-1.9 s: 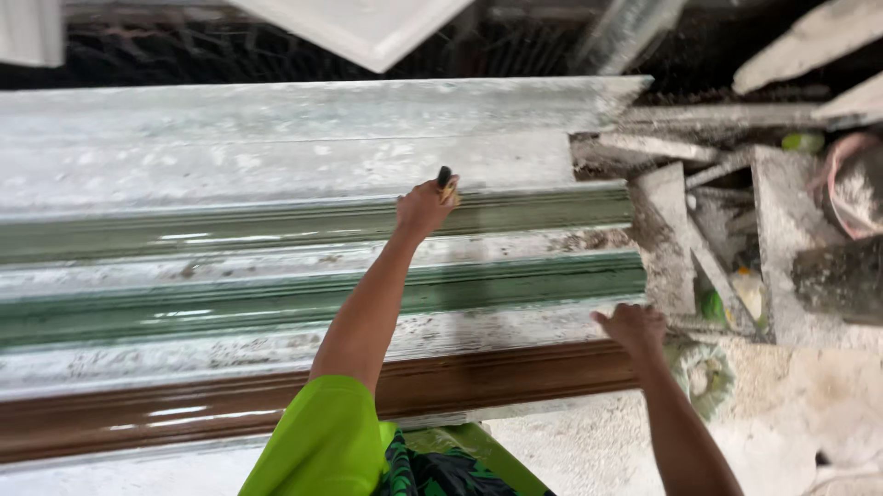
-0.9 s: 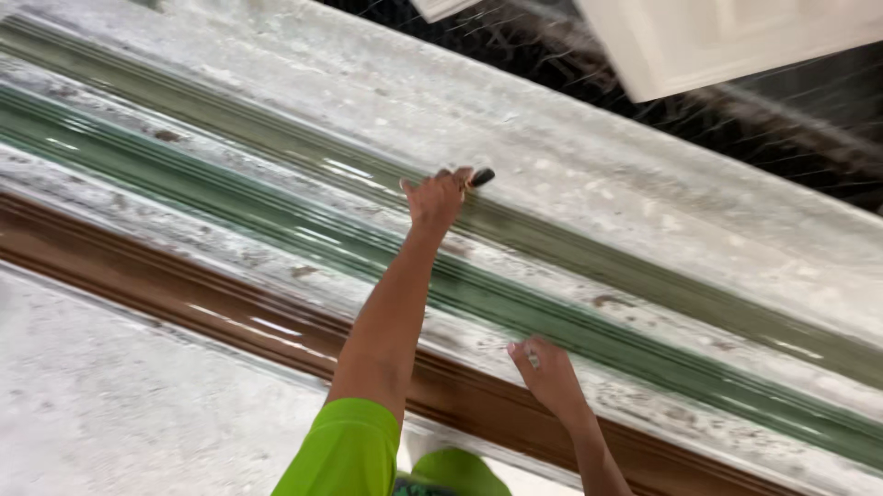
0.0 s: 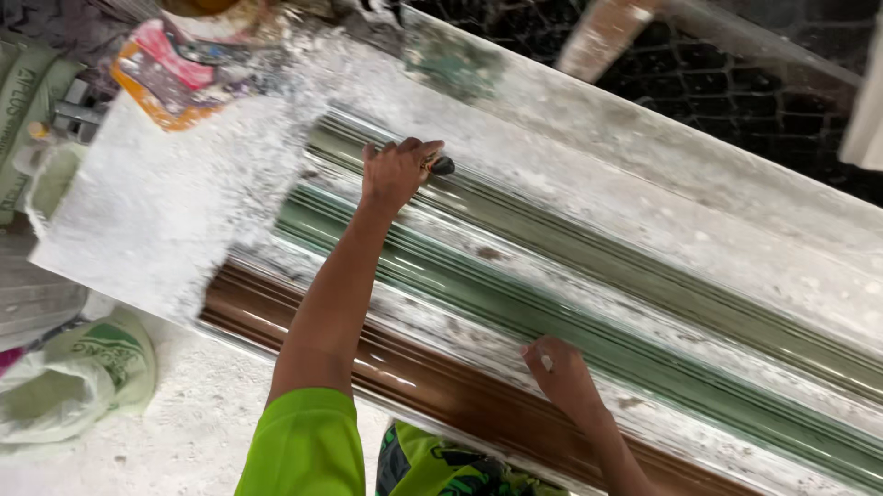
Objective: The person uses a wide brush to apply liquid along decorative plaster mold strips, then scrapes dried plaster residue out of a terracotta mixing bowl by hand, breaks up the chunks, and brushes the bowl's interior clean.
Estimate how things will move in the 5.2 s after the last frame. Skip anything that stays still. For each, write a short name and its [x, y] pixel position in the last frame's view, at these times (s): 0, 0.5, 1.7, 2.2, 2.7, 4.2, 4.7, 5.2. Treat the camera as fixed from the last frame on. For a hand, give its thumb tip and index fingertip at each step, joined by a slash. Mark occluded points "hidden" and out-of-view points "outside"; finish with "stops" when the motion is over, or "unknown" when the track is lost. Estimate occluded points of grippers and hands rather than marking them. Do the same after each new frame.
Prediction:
wide wooden-handled paintbrush: [430, 164] [334, 114] [761, 271] outside outside outside outside outside
left hand: [425, 170]/[437, 142] [336, 120]/[341, 94] [761, 294]/[757, 275] outside outside outside outside outside/[882, 358]
right hand: [526, 351]/[530, 354] [511, 332]/[516, 343] outside outside outside outside outside outside

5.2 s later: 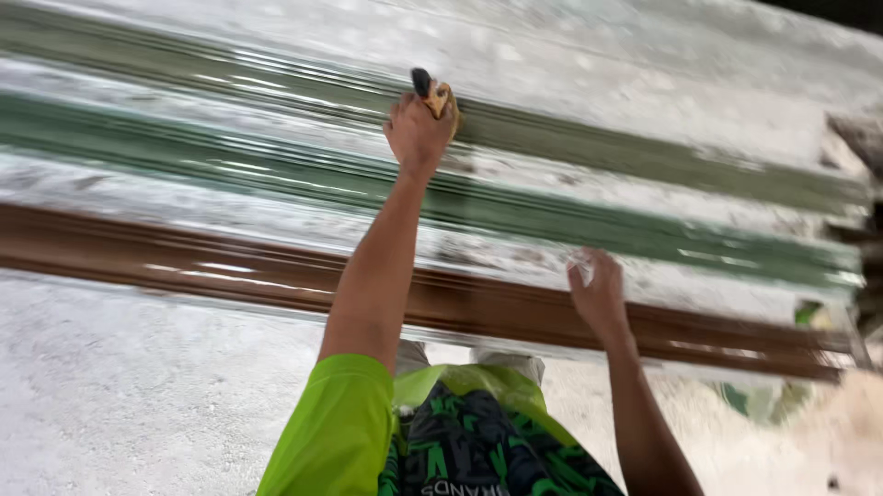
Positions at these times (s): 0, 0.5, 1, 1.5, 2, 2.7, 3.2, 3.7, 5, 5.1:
wide wooden-handled paintbrush: [436, 99] [232, 53] outside outside outside outside outside outside outside outside
left hand: [449, 108]/[429, 96] [267, 69]/[247, 67] [40, 33]/[22, 42] outside outside outside outside outside outside outside
right hand: [571, 266]/[584, 251] [349, 217]/[354, 209] [140, 167]/[139, 161] outside outside outside outside outside outside outside

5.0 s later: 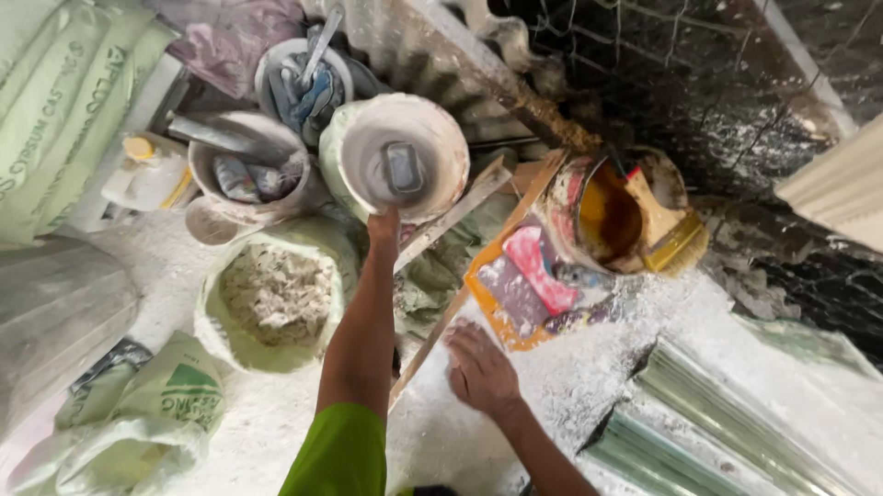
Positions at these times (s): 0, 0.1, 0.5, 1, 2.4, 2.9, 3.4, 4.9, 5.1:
plaster-coated terracotta mixing bowl: [402, 158] [398, 159] [334, 186] [196, 285] [458, 494] outside [425, 467] [387, 423] [388, 427]
small gray rectangular container: [402, 167] [402, 169] [343, 187] [226, 272] [657, 407] [558, 351] [547, 367] stops
left hand: [395, 197]/[390, 201] [388, 199]/[387, 204] [323, 252]/[333, 247] [218, 385]/[235, 356] [367, 495]/[356, 434] [368, 405]/[357, 363] [387, 401]/[324, 365] [317, 381]/[277, 333] [316, 396]/[276, 357]
right hand: [455, 361]/[448, 340] [457, 356]/[449, 336] [469, 346]/[464, 325] [350, 336]/[337, 313] [640, 416]/[669, 380] [552, 362]/[552, 338] [463, 355]/[465, 303] [454, 354]/[448, 303] [439, 337]/[437, 282]

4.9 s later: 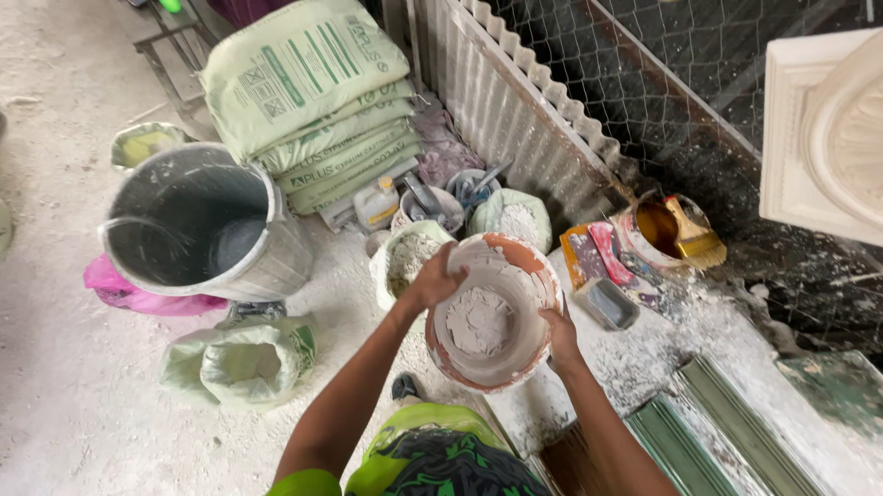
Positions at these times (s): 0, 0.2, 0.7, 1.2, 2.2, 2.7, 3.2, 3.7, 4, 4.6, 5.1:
left hand: [468, 265]/[454, 242] [462, 275]/[453, 246] [444, 290]/[439, 254] [442, 293]/[436, 258] [461, 284]/[440, 254] [445, 275]/[443, 258] [445, 282]/[445, 258] [454, 272]/[428, 246] [452, 274]/[442, 265] [460, 294]/[454, 266] [451, 279]/[447, 267]
right hand: [541, 311]/[544, 288] [535, 295]/[542, 268] [538, 291]/[541, 264] [542, 295]/[540, 271] [549, 300]/[548, 280] [550, 301]/[549, 283] [550, 300]/[549, 283] [549, 300]/[549, 283] [550, 300]/[549, 281] [549, 300]/[548, 281] [544, 298]/[544, 273]

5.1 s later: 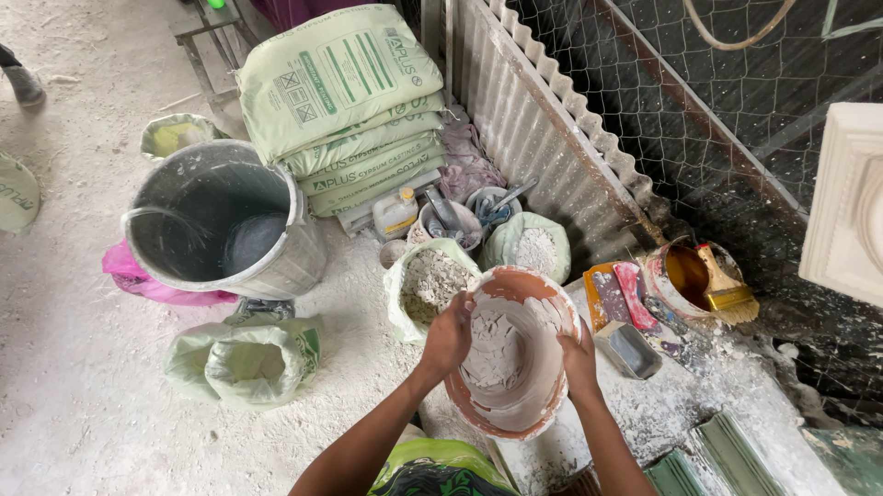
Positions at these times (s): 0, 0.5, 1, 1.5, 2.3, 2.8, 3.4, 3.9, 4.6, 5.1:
plaster-coated terracotta mixing bowl: [509, 353] [507, 350] [511, 348] [522, 334] [526, 344] [537, 347] [513, 329] [527, 332] [546, 345] [534, 308]
left hand: [466, 308]/[463, 294] [458, 298]/[457, 290] [428, 293]/[457, 289] [453, 316]/[465, 305] [469, 337]/[470, 306] [463, 339]/[464, 309] [438, 321]/[465, 314] [437, 325]/[463, 321] [468, 321]/[473, 301] [437, 301]/[456, 286]
right hand: [560, 335]/[562, 309] [560, 341]/[561, 307] [584, 331]/[565, 321] [564, 361]/[554, 342] [560, 344]/[546, 327] unknown

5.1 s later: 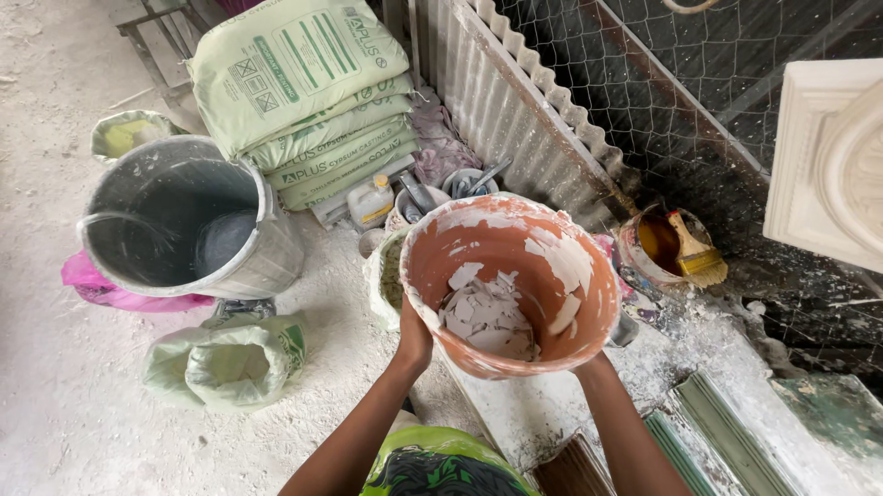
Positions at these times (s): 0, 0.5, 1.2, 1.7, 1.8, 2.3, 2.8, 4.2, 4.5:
plaster-coated terracotta mixing bowl: [509, 287] [524, 307] [512, 322] [501, 333] [502, 332] [506, 329] [507, 333] [499, 380] [500, 384]
left hand: [412, 287]/[431, 270] [421, 297]/[448, 287] [412, 283]/[438, 271] [450, 307]/[446, 290] [450, 309]/[444, 297] [457, 291]/[436, 271] [475, 312]/[454, 276] [499, 340]/[523, 328] [484, 362]/[514, 352]
right hand: [555, 288]/[532, 279] [565, 303]/[538, 292] [597, 289]/[561, 284] [555, 301]/[545, 294] [555, 303]/[547, 295] [535, 269]/[530, 274] [541, 269]/[537, 271] [523, 357]/[517, 334] [521, 374]/[516, 363]

